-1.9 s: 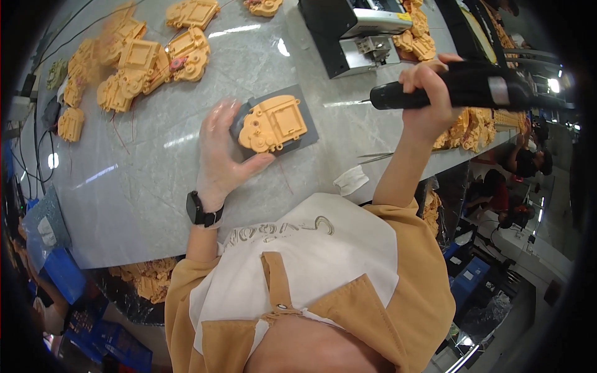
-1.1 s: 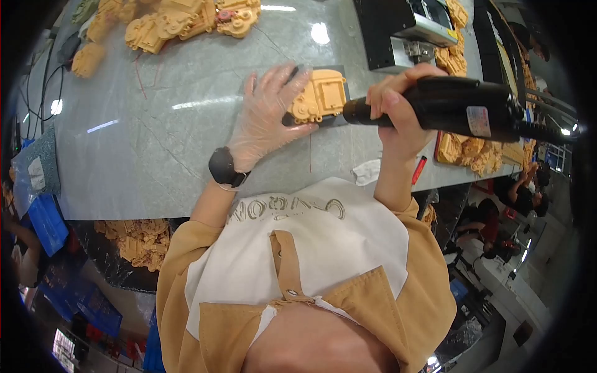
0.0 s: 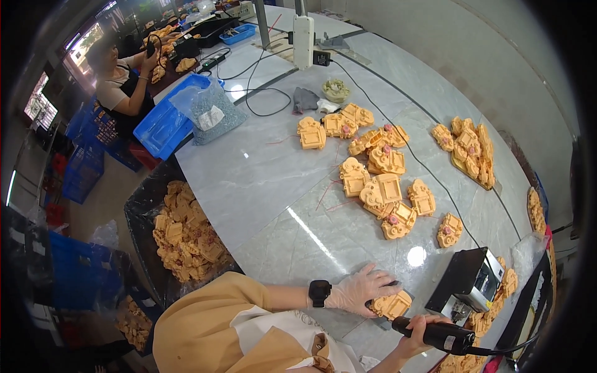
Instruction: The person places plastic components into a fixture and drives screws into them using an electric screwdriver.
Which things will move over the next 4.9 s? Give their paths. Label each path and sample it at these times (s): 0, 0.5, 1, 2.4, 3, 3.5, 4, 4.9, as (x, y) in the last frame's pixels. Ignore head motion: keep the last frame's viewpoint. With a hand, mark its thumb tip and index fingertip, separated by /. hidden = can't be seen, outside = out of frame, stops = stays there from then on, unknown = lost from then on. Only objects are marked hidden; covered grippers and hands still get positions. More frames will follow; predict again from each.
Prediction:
black electric screwdriver: (436, 335) (500, 336) (479, 335) (477, 342) (432, 335) (424, 331) (428, 334) (426, 325)
right hand: (422, 317)/(443, 315) (500, 321)/(508, 322) (480, 320)/(483, 324) (476, 325)/(487, 325) (416, 313)/(439, 306) (411, 311)/(433, 310) (425, 321)/(451, 313) (416, 302)/(427, 308)

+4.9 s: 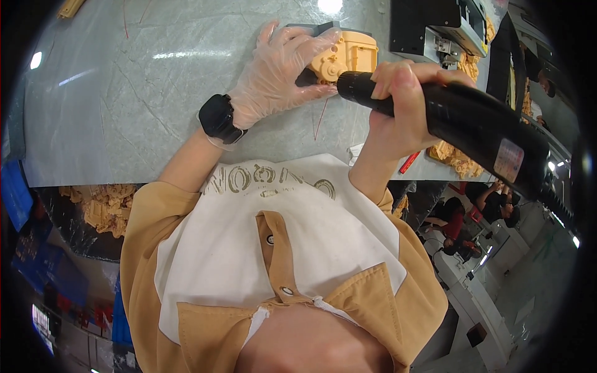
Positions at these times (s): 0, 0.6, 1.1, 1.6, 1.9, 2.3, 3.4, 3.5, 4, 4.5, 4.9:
black electric screwdriver: (448, 114) (513, 141) (497, 127) (473, 49) (467, 19) (469, 41) (440, 91) (433, 93) (413, 137) (431, 126) (432, 125)
orange plastic housing: (343, 57) (343, 62) (343, 59) (343, 62) (345, 62) (344, 62) (74, 183) (80, 216) hidden hidden hidden
orange plastic housing: outside outside outside outside outside outside outside outside outside (361, 49) (346, 43)
left hand: (325, 92)/(336, 40) (324, 98)/(338, 39) (327, 106)/(328, 33) (328, 95)/(327, 38) (330, 94)/(327, 35) (333, 98)/(330, 30) (80, 205)/(65, 193) (82, 229)/(79, 213) outside (335, 47)/(374, 5) (334, 56)/(357, 20)
right hand: (401, 64)/(430, 73) (519, 114)/(531, 124) (484, 93)/(508, 86) (420, 4)/(464, 4) outside (400, 1)/(439, 0) (416, 75)/(448, 72) (410, 78)/(445, 77) (393, 104)/(428, 117) (411, 96)/(444, 107) (414, 99)/(445, 110)

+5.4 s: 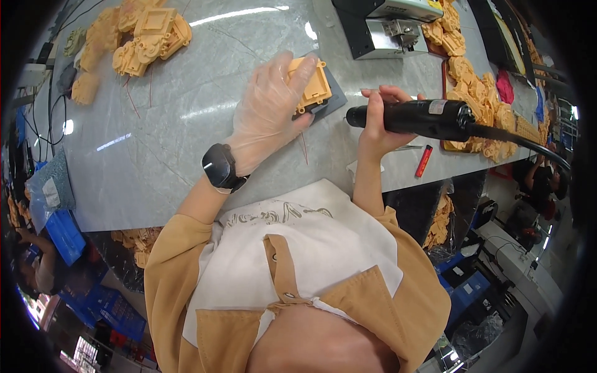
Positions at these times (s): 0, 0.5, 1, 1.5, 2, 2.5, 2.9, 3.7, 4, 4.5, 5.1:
black electric screwdriver: (412, 117) (417, 112) (417, 107) (463, 109) (467, 45) (452, 117) (423, 121) (429, 146) (427, 145) (426, 144) (419, 124)
orange plastic housing: (304, 84) (314, 99) (314, 95) (313, 92) (304, 104) (310, 104) (305, 102) (311, 102) (312, 103) (316, 103) (310, 102)
left hand: (303, 113)/(314, 60) (306, 125)/(310, 66) (302, 123)/(313, 62) (318, 118)/(323, 66) (303, 144)/(283, 79) (311, 135)/(293, 80) (321, 138)/(311, 119) (309, 137)/(301, 85) stops
right hand: (375, 94)/(421, 93) (376, 90)/(411, 93) (376, 88)/(411, 96) (441, 76)/(480, 81) (442, 32)/(472, 32) (429, 92)/(474, 81) (438, 110)/(426, 97) (390, 113)/(454, 98) (387, 112)/(451, 99) (377, 108)/(436, 91) (366, 99)/(423, 74)

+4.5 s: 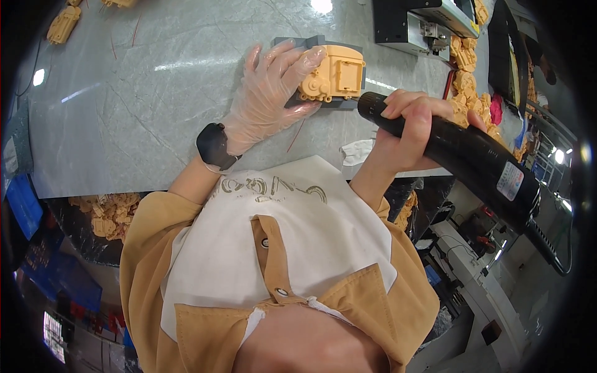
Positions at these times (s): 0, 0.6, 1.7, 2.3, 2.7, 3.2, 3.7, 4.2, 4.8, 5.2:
black electric screwdriver: (452, 147) (446, 126) (429, 147) (419, 133) (427, 133) (490, 60) (495, 59) (458, 98) (441, 33) (431, 29)
left hand: (309, 105)/(318, 55) (308, 105)/(317, 54) (315, 111)/(319, 54) (312, 106)/(321, 54) (308, 105)/(317, 53) (310, 104)/(316, 54) (307, 105)/(313, 57) (313, 106)/(313, 50) (315, 104)/(304, 48) (315, 105)/(305, 50)
right hand: (415, 99)/(470, 102) (400, 86)/(458, 81) (380, 103)/(444, 88) (340, 87)/(399, 74) (360, 96)/(432, 71) (476, 36)/(502, 48) (477, 41)/(503, 51) (427, 59)/(481, 46) outside outside

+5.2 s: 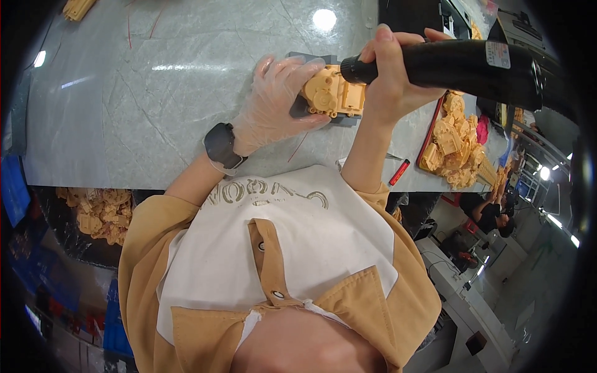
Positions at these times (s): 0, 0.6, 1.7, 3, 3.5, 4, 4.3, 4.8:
black electric screwdriver: (443, 65) (489, 151) (454, 176) (476, 149) (449, 147) (447, 135) (449, 139) (484, 110)
orange plastic housing: hidden outside (346, 72) (329, 86) (334, 85) stops
left hand: (323, 118)/(323, 66) (333, 79)/(325, 52) (312, 78)/(367, 45) (308, 112)/(324, 54) (323, 116)/(324, 54) (321, 112)/(326, 59) (315, 111)/(319, 58) (320, 115)/(321, 58)
right hand: (380, 29)/(424, 28) (488, 127)/(509, 116) (455, 162)/(471, 157) (461, 114)/(487, 109) (418, 107)/(461, 110) (397, 93)/(433, 96) (433, 108)/(470, 105) (468, 86)/(493, 90)

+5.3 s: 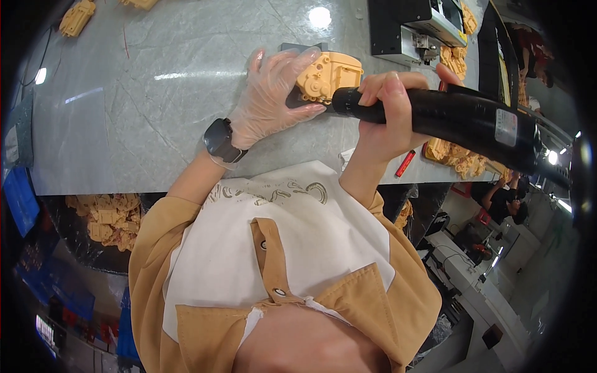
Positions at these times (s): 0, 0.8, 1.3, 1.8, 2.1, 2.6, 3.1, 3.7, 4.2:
black electric screwdriver: (438, 114) (423, 99) (412, 116) (496, 103) (480, 71) (489, 82) (499, 93) (494, 102) (489, 72)
right hand: (393, 82)/(443, 63) (351, 68)/(401, 57) (332, 76)/(387, 64) (488, 75)/(514, 93) (463, 51)/(485, 57) (475, 55)/(497, 66) (490, 64)/(510, 78) (482, 70)/(506, 84) (480, 48)/(503, 63)

